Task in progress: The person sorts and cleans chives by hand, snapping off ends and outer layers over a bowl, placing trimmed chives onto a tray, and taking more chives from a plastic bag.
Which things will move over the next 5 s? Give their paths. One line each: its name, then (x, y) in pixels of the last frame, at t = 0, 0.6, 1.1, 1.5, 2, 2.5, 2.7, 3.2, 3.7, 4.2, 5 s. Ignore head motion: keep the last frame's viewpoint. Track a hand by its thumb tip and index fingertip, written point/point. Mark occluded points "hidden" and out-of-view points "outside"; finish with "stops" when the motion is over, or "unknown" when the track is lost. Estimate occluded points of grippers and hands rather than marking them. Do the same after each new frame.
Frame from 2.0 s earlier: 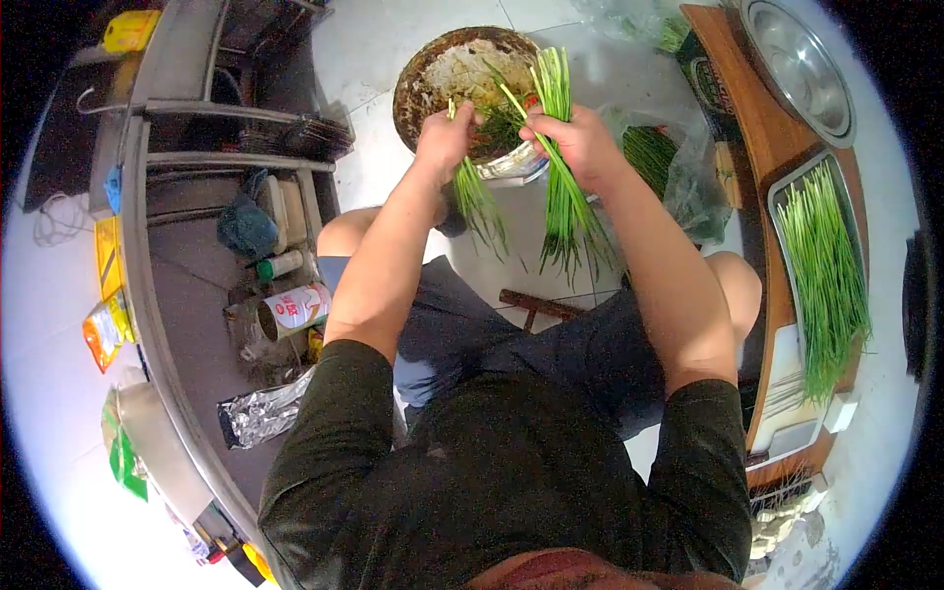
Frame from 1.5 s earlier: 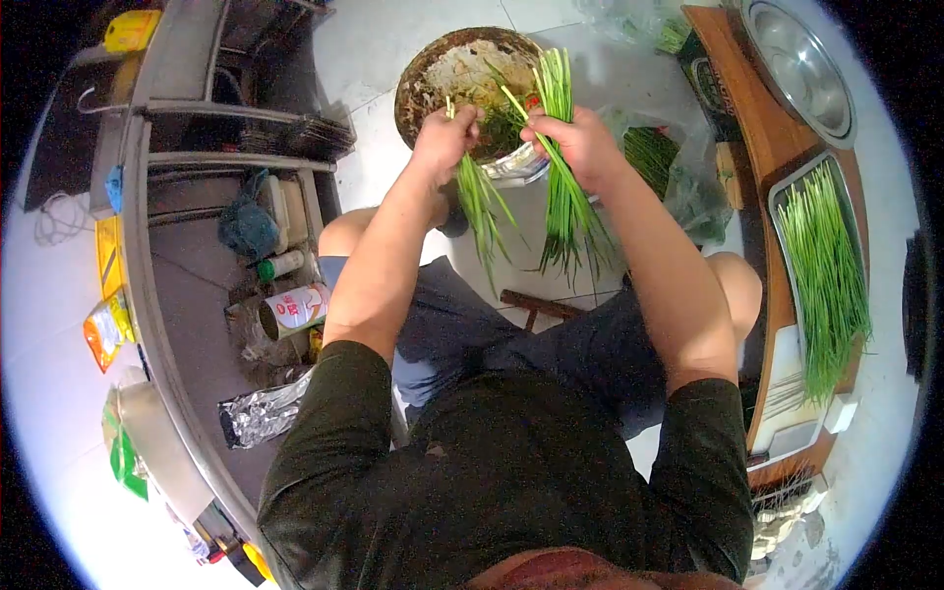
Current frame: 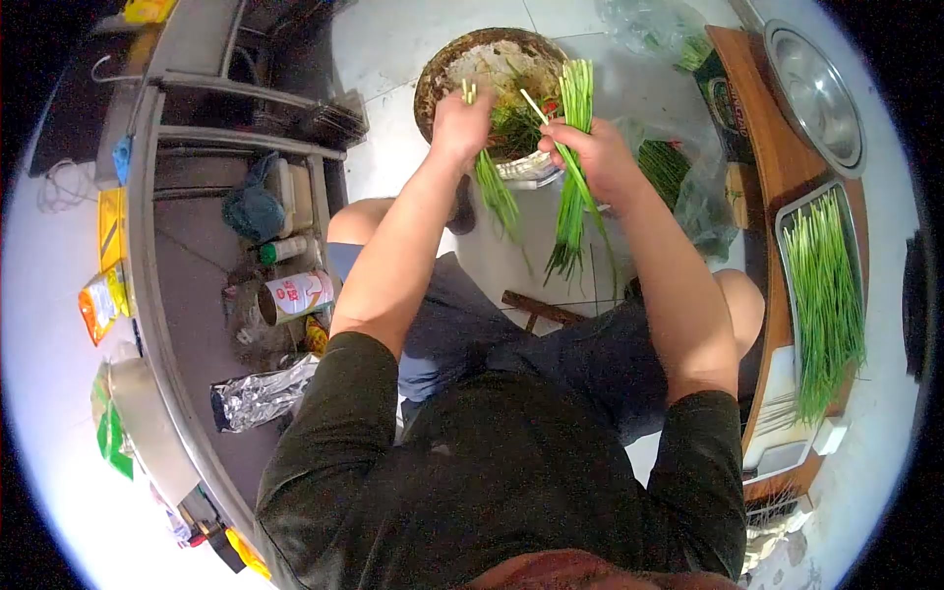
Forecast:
smaller bunch of green chives: (487, 168) (497, 171) (504, 179) (523, 176) (512, 171) (509, 169) (520, 172) (511, 161) (514, 169) (508, 156) (519, 171)
left hand: (492, 90)/(490, 108) (499, 97)/(508, 108) (509, 99)/(511, 119) (519, 92)/(526, 118) (525, 103)/(526, 113) (518, 101)/(520, 112) (540, 108)/(540, 115) (511, 82)/(513, 96) (531, 104)/(530, 111) (491, 75)/(497, 93) (550, 115)/(552, 117)

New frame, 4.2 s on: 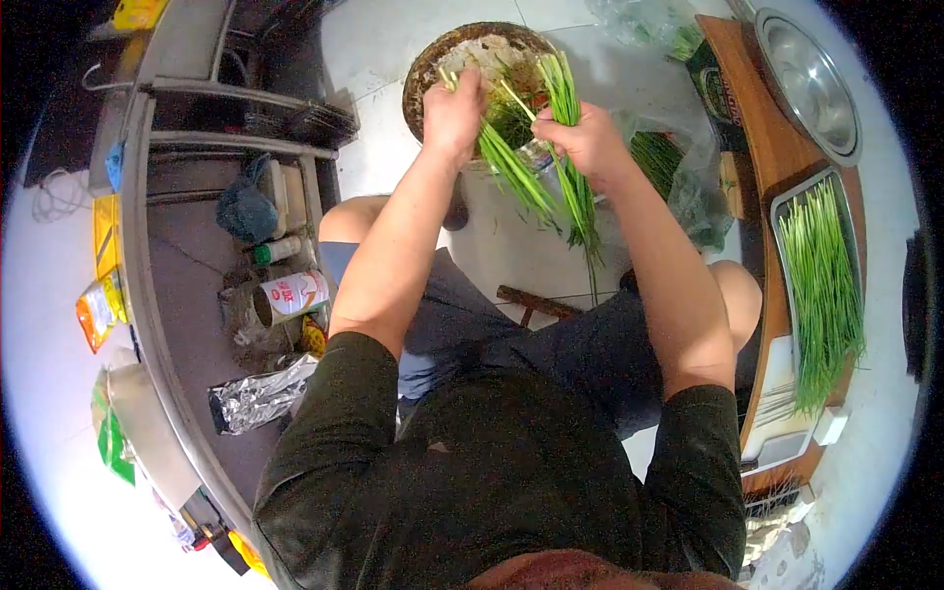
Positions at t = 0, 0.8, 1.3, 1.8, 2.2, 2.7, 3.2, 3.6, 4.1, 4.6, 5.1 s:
smaller bunch of green chives: (496, 150) (507, 165) (493, 162) (504, 171) (502, 169) (495, 167) (476, 155) (507, 169) (496, 166) (480, 162) (505, 169)
left hand: (477, 69)/(484, 88) (537, 107)/(539, 110) (512, 102)/(511, 110) (518, 106)/(521, 110) (521, 107)/(529, 111) (520, 112)/(519, 111) (474, 80)/(476, 89) (529, 115)/(530, 116) (507, 101)/(511, 109) (486, 90)/(487, 97) (524, 109)/(521, 118)
right hand: (537, 128)/(542, 122) (538, 136)/(534, 132) (560, 104)/(558, 102) (537, 120)/(543, 116) (536, 124)/(537, 119) (537, 122)/(541, 116) (539, 124)/(541, 120) (533, 133)/(533, 128) stops

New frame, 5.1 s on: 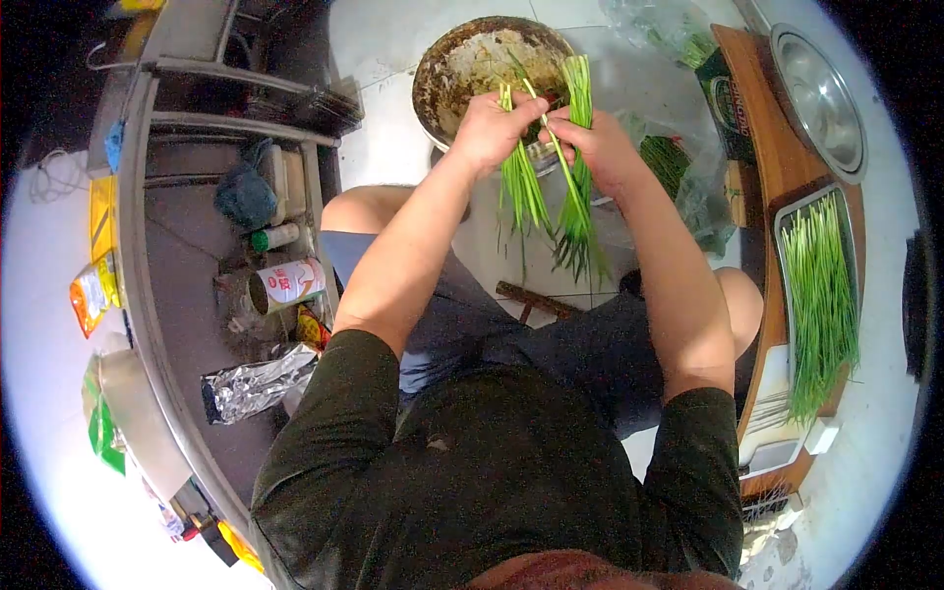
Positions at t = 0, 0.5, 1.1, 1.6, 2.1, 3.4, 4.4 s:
smaller bunch of green chives: (518, 165) (512, 162) (500, 148) (511, 165) (499, 154) (509, 162) (501, 171)
left hand: (540, 106)/(536, 115) (530, 96)/(535, 109) (487, 69)/(495, 82) (527, 100)/(528, 105) (494, 78)/(500, 90) (501, 81)/(511, 94) (516, 102)/(526, 108)
right hand: (550, 123)/(547, 126) (553, 122)/(546, 123) (553, 126)/(547, 127) (548, 132)/(548, 128) (551, 131)/(551, 128) (549, 131)/(553, 127) (553, 107)/(547, 106)

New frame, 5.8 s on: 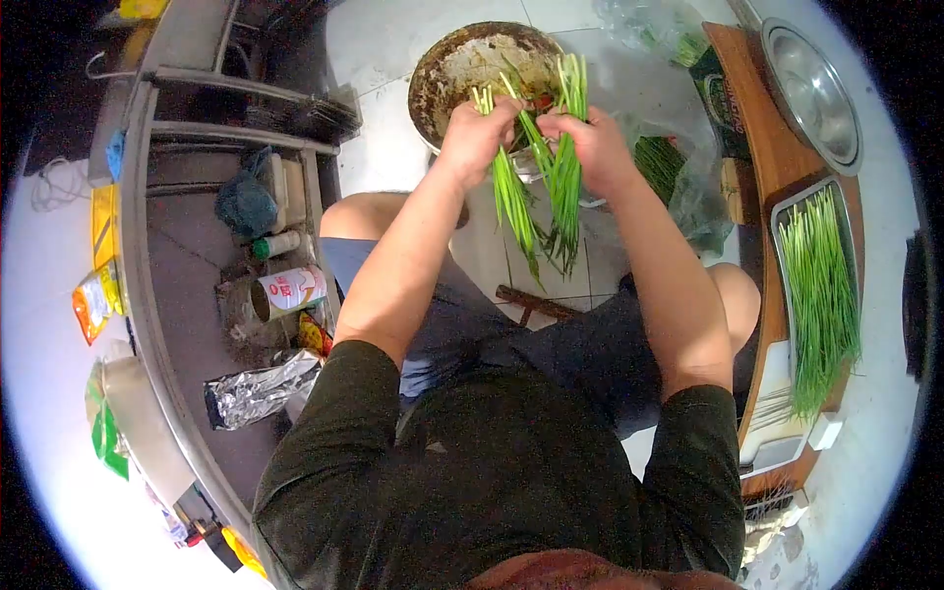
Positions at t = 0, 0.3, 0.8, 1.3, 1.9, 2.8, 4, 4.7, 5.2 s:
smaller bunch of green chives: (504, 174) (499, 174) (503, 174) (488, 156) (509, 173) (491, 154) (500, 159) (501, 168) (502, 176)
left hand: (519, 105)/(519, 115) (516, 106)/(514, 116) (526, 112)/(527, 121) (472, 79)/(473, 87) (529, 114)/(530, 116) (472, 77)/(478, 93) (486, 83)/(487, 95) (510, 104)/(518, 108) (511, 95)/(516, 109)
right hand: (551, 115)/(550, 111) (543, 123)/(545, 117) (539, 128)/(544, 121) (545, 131)/(549, 131) (537, 127)/(539, 127) (541, 127)/(543, 137) (535, 136)/(538, 142) (537, 134)/(537, 139) (534, 135)/(539, 149)

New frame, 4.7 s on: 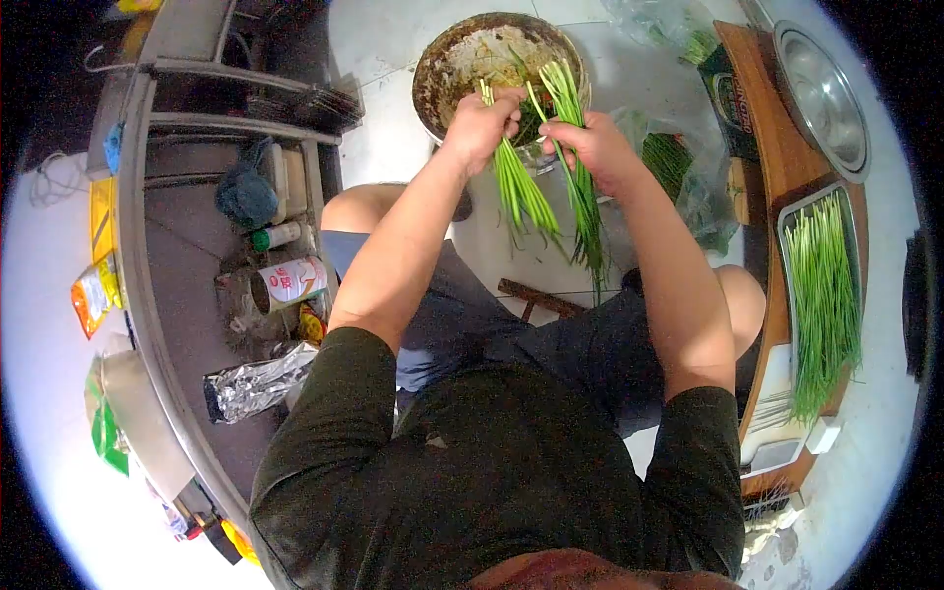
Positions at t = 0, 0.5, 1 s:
left hand: (518, 97)/(526, 101) (519, 88)/(525, 103) (537, 107)/(536, 123)

